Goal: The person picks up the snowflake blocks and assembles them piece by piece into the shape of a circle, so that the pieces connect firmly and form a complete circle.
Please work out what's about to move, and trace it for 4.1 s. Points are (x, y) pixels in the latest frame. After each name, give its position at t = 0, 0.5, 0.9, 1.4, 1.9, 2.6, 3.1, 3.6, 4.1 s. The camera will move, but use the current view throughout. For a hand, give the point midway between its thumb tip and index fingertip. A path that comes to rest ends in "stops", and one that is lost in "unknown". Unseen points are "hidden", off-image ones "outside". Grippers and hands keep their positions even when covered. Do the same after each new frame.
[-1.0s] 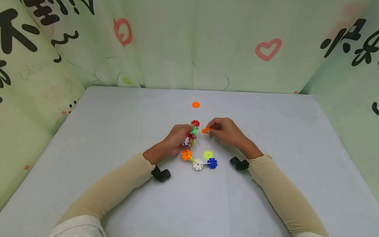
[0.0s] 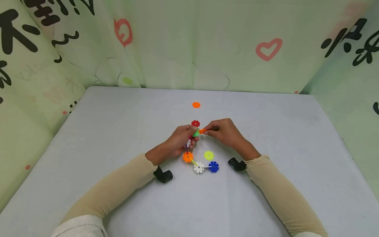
orange snowflake block: (202, 131) (198, 131) (201, 129) (193, 127) (194, 129) (196, 130) (199, 130) hidden hidden
yellow snowflake block: (209, 155) (209, 155) (209, 155) (208, 154) (209, 152) (208, 130) (205, 128) (201, 131) (198, 128)
right hand: (209, 133) (206, 132) (208, 130) (212, 149) (213, 153) (212, 129) (210, 127) (206, 129) (209, 123)

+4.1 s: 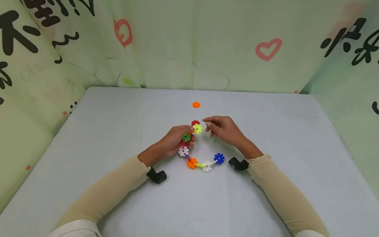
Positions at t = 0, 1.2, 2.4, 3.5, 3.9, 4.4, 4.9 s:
orange snowflake block: hidden (184, 135) (184, 134) (186, 134) (184, 135) (181, 137) (176, 139)
yellow snowflake block: (198, 128) (189, 129) (190, 128) (191, 128) (191, 129) (186, 130) (180, 132)
red snowflake block: (195, 122) (195, 124) (199, 126) (198, 126) (197, 128) (192, 128) (185, 127)
left hand: (200, 130) (194, 128) (194, 127) (196, 126) (197, 127) (191, 127) (191, 126)
right hand: (209, 123) (200, 123) (206, 127) (204, 129) (203, 130) (204, 131) (196, 138)

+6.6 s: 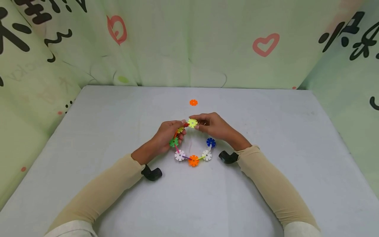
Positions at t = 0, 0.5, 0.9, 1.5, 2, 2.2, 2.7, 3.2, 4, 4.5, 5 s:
multicolored snowflake block chain: (194, 161) (196, 161) (195, 157) (197, 156) (198, 157) (198, 157) (198, 158) (199, 158) (204, 159) stops
orange snowflake block: (176, 136) (178, 137) (176, 138) (173, 139) (172, 142) (172, 143) (172, 143) (175, 142) (180, 140) stops
yellow snowflake block: (180, 130) (181, 131) (177, 129) (175, 132) (174, 135) (174, 135) (173, 136) (176, 135) (182, 134) stops
yellow snowflake block: (192, 123) (192, 123) (187, 121) (183, 123) (182, 125) (182, 126) (182, 126) (185, 125) (191, 123) stops
orange snowflake block: (194, 103) (194, 103) (194, 103) (194, 103) (194, 102) (193, 103) (196, 104) (200, 116) (199, 122) (198, 124) (196, 124)
right hand: (198, 123) (197, 124) (201, 118) (206, 101) (203, 100) (201, 100) (201, 105) (207, 115) (204, 123) (203, 127) (201, 127)

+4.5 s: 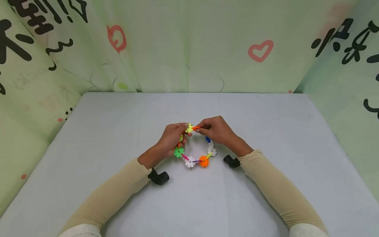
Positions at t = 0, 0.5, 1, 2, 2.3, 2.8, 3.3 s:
multicolored snowflake block chain: (204, 161) (202, 162) (199, 155) (205, 156) (204, 157) (204, 158) (204, 151)
orange snowflake block: (179, 145) (178, 145) (173, 140) (178, 145) (178, 145) (177, 144) (177, 142)
yellow snowflake block: (181, 138) (180, 138) (174, 132) (180, 137) (179, 138) (180, 139) (178, 135)
yellow snowflake block: (189, 128) (188, 128) (181, 120) (187, 127) (188, 128) (188, 128) (186, 124)
orange snowflake block: (196, 128) (194, 128) (187, 119) (194, 127) (193, 129) (193, 130) (192, 125)
left hand: (194, 125) (193, 125) (187, 118) (194, 124) (194, 125) (194, 126) (192, 122)
right hand: (201, 131) (199, 131) (211, 127) (207, 126) (207, 127) (204, 128) (207, 128)

